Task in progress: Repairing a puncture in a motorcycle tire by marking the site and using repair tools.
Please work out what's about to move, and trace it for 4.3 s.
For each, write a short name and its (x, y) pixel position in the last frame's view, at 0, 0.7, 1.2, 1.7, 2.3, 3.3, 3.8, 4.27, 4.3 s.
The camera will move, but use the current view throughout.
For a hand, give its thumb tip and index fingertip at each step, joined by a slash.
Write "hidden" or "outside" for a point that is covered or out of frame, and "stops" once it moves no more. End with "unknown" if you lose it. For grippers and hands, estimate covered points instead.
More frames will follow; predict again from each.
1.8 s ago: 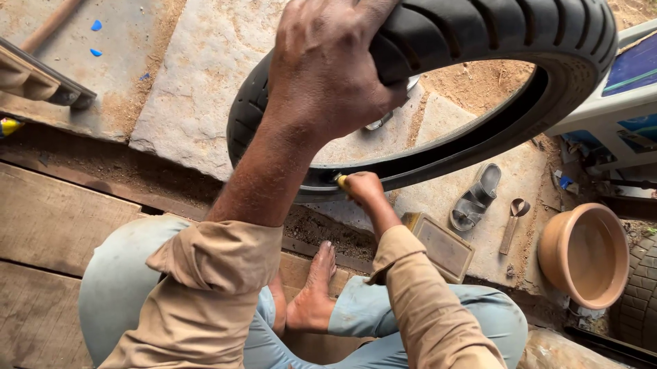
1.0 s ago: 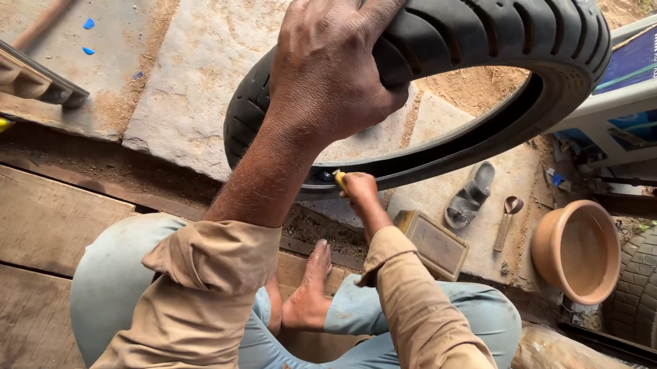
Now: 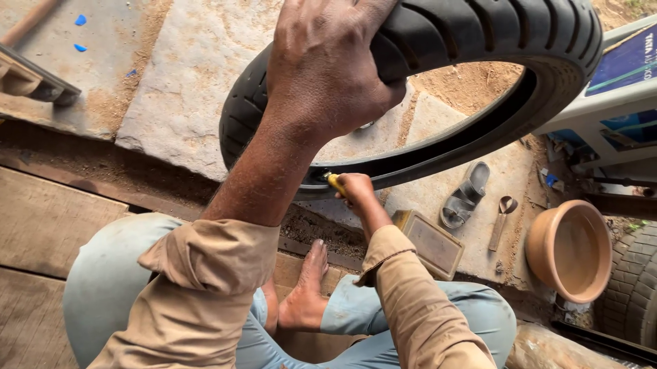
black motorcycle tire: (423, 49) (425, 51) (426, 49) (418, 48) (426, 60) (422, 60) (421, 63) (423, 59) (425, 59)
yellow-handled knife tool: (334, 180) (335, 181) (335, 181) (345, 178) (340, 177) (342, 175) (357, 174) (339, 174) (339, 174)
left hand: (398, 69)/outside (395, 68)/outside (393, 74)/outside (385, 68)/outside (394, 69)/outside (392, 78)/outside (391, 76)/outside (390, 65)/outside (391, 63)/outside
right hand: (344, 175)/(340, 178) (341, 177)/(337, 179) (345, 178)/(344, 175) (352, 187)/(349, 172) (347, 179)/(351, 168) (349, 181)/(351, 172) (356, 180)/(357, 172) (345, 175)/(348, 168) (347, 175)/(349, 168)

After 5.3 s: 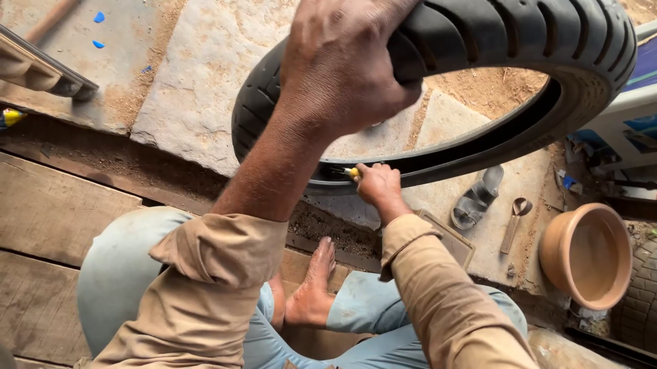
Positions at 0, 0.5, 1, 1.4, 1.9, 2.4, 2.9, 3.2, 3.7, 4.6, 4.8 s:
black motorcycle tire: (439, 53) (432, 47) (428, 48) (430, 44) (430, 43) (429, 41) (427, 40) (420, 41) (433, 41) stops
right hand: (356, 175)/(359, 170) (355, 178)/(358, 173) (356, 181)/(356, 176) (360, 179)/(360, 174) (368, 181)/(357, 168) (358, 180)/(354, 174) (357, 181)/(354, 177) (353, 177)/(352, 175) (347, 178)/(347, 175) (346, 178)/(348, 175) (341, 181)/(344, 173)

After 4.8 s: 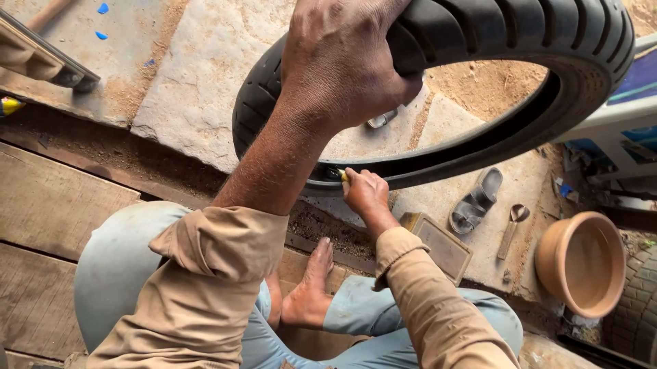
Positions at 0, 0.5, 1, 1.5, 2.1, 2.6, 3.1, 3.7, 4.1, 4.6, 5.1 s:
black motorcycle tire: (439, 46) (442, 45) (436, 40) (441, 51) (440, 55) (441, 56) (443, 58) (447, 54) (456, 51) (449, 53) (450, 47)
yellow-handled knife tool: (344, 176) (343, 176) (346, 175) (348, 177) (342, 183) (340, 180) (338, 179) (369, 177) (385, 178) (360, 175) (347, 173)
left hand: (416, 66)/outside (408, 61)/outside (410, 66)/outside (420, 66)/outside (416, 59)/outside (411, 70)/outside (416, 62)/outside (419, 63)/outside (415, 64)/outside (418, 70)/outside (409, 71)/(411, 1)
right hand: (342, 182)/(346, 174) (345, 182)/(347, 175) (350, 178)/(351, 176) (347, 176)/(352, 172) (351, 181)/(355, 177) (348, 179)/(352, 176) (345, 177)/(352, 174) (367, 179)/(380, 184) (369, 176)/(382, 179) (354, 179)/(365, 178) (347, 178)/(357, 172)

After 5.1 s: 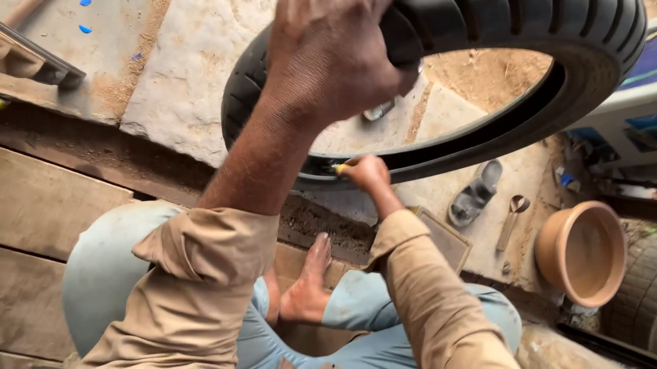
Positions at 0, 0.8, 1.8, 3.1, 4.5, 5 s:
black motorcycle tire: (437, 35) (434, 38) (429, 32) stops
right hand: (341, 173)/(351, 167) (341, 173)/(349, 170) (340, 180)/(345, 172) (346, 171)/(346, 175) (347, 173)/(351, 180) (347, 176)/(344, 179)

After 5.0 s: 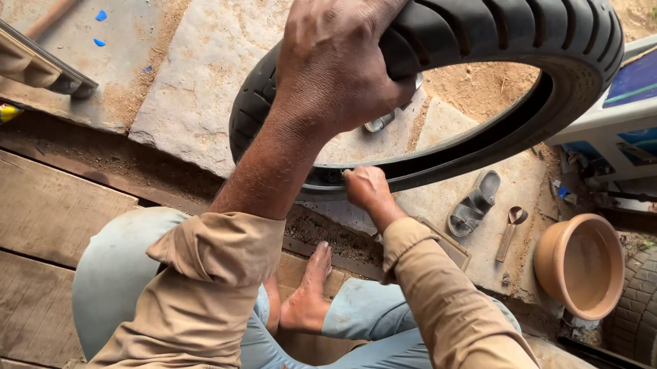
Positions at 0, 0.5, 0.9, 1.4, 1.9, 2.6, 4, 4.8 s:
black motorcycle tire: (433, 48) (425, 37) (420, 28) (416, 27) (417, 28) (417, 31) (413, 36) (420, 37)
right hand: (354, 183)/(351, 186) (348, 181)/(343, 180) (353, 185)/(343, 186) (349, 184)/(350, 183) (350, 184)/(339, 181) (348, 180)/(339, 178) (349, 182)/(341, 184) (349, 184)/(344, 185)

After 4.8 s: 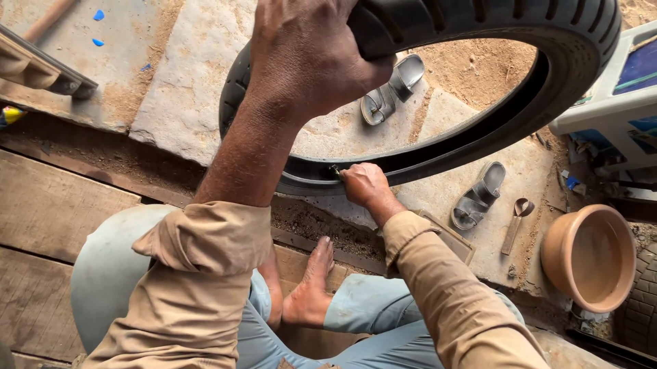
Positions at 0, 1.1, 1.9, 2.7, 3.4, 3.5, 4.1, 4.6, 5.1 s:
black motorcycle tire: (419, 28) hidden (418, 31) (413, 35) (418, 35) (418, 35) (423, 37) (431, 38) (493, 82)
yellow-handled knife tool: (341, 173) (335, 168) (343, 172) (343, 170) (346, 172) (345, 174) (344, 172) (355, 182) (384, 217)
right hand: (350, 180)/(345, 180) (353, 173)/(344, 175) (345, 176)/(341, 173) (348, 175)/(349, 174) (349, 178)/(348, 173) (348, 176)/(348, 171) (354, 180)/(353, 183) (358, 187)/(356, 179) (378, 238)/(384, 231)

